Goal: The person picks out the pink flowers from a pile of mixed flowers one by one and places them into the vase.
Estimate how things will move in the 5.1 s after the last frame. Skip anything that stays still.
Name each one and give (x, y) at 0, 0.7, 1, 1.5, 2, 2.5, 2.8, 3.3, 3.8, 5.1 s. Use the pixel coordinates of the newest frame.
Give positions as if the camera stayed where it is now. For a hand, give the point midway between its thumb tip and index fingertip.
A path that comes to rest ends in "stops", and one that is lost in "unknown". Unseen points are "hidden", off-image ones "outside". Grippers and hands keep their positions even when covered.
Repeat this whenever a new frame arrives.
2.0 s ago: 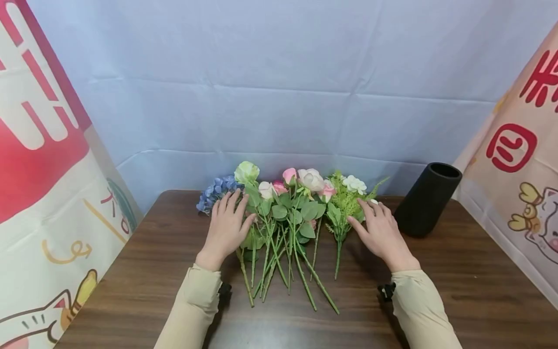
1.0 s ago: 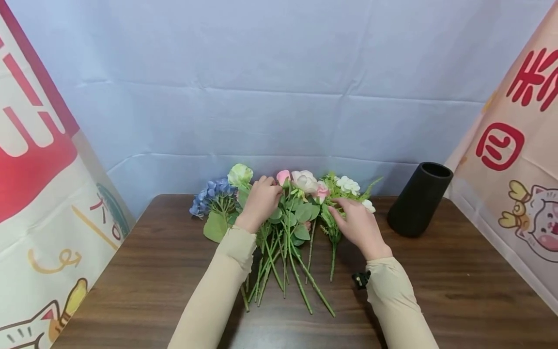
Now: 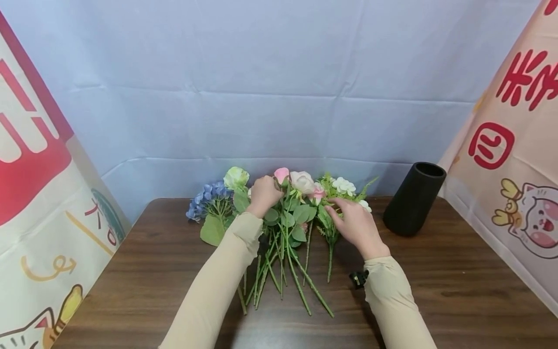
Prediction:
pink rose with leafy stem: (282, 177) (283, 154) (282, 142) (277, 126) (269, 111) (263, 97) (262, 109) (265, 134) (261, 148) (269, 154)
left hand: (285, 194) (285, 176) (285, 161) (283, 148) (276, 135) (275, 123) (280, 132) (286, 152) (282, 164) (281, 174)
right hand: (333, 204) (338, 201) (338, 200) (327, 197) (319, 185) (305, 179) (303, 177) (304, 175) (302, 182) (307, 180)

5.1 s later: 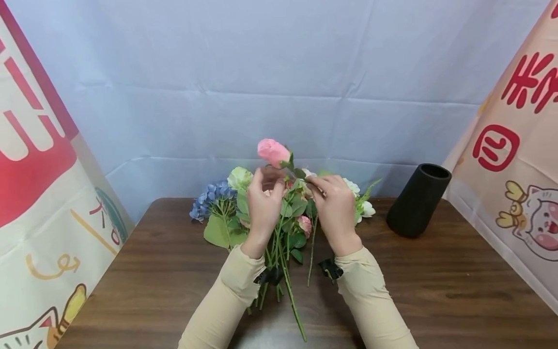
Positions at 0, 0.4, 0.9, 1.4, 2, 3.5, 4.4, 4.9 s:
pink rose with leafy stem: (276, 154) (299, 137) (325, 118) (355, 92) (384, 82) (451, 89) (452, 113) (447, 123)
left hand: (288, 174) (268, 179) (249, 185) (231, 191) (213, 197) (186, 208) (179, 210) (178, 211)
right hand: (313, 180) (336, 164) (363, 143) (391, 121) (413, 113) (442, 129) (439, 153) (436, 161)

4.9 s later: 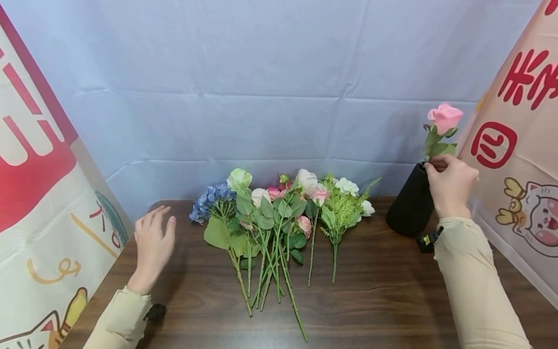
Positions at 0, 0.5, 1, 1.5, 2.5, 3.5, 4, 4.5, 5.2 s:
pink rose with leafy stem: (444, 121) (431, 126) stops
left hand: (178, 213) (179, 213) (179, 213) (181, 213) (222, 196) (287, 189) (308, 196) (321, 202) (323, 203)
right hand: (434, 159) (428, 161) (429, 153) (430, 154) (432, 155) (383, 184) (376, 188) (372, 190) (367, 189)

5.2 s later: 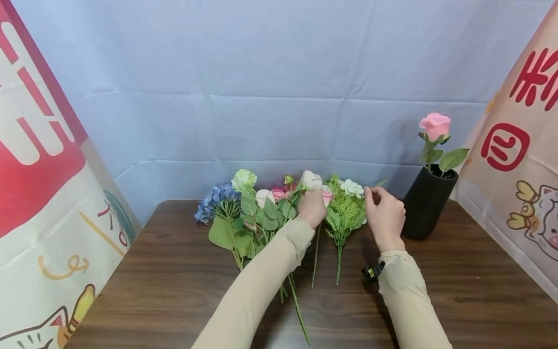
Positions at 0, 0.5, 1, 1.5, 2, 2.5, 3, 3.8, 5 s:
pink rose with bare stem: (327, 197) (326, 199) (325, 199) (325, 197) (325, 190) (316, 177) (304, 170) (287, 165) (283, 168)
left hand: (328, 205) (325, 205) (325, 210) (326, 212) (325, 208) (324, 195) (315, 189) (304, 182) (305, 183)
right hand: (373, 191) (373, 191) (373, 192) (373, 188) (364, 191) (355, 189) (346, 187) (320, 186) (316, 193)

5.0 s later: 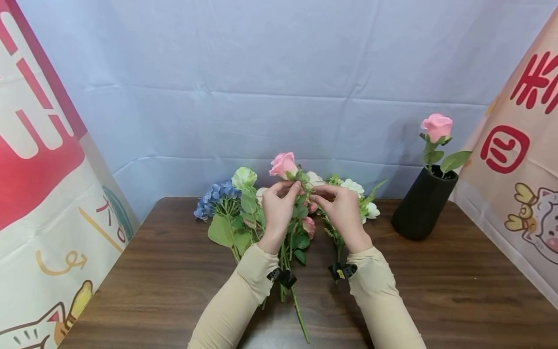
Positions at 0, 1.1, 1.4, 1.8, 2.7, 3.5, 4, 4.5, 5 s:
pink rose with bare stem: (285, 167) (310, 146) (319, 138) (330, 130) (367, 110) (402, 95) (429, 92) (439, 101) (436, 116)
left hand: (306, 182) (254, 189) (239, 191) (230, 196) (205, 205) (186, 212) (179, 214) (172, 213) (170, 215)
right hand: (317, 193) (346, 169) (353, 162) (363, 156) (397, 137) (426, 124) (444, 124) (447, 134) (446, 149)

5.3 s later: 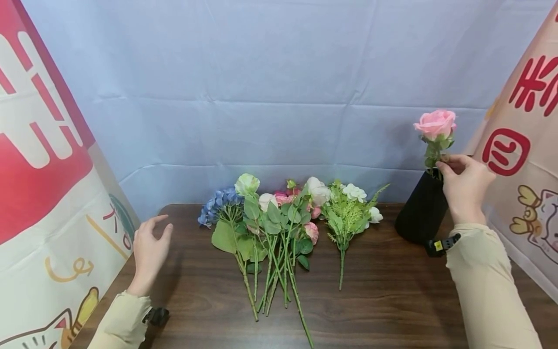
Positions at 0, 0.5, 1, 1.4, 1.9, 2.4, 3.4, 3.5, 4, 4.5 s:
pink rose with bare stem: (436, 126) (431, 135) (425, 137) (422, 138) (433, 141) (437, 150) (440, 161) stops
left hand: (175, 220) (175, 220) (176, 221) (176, 220) (176, 221) (177, 221) (176, 219) (177, 218) (199, 209) (223, 204)
right hand: (446, 158) (444, 164) (439, 157) (435, 151) (440, 155) (444, 164) (445, 173) (445, 173) (454, 166) (457, 154)

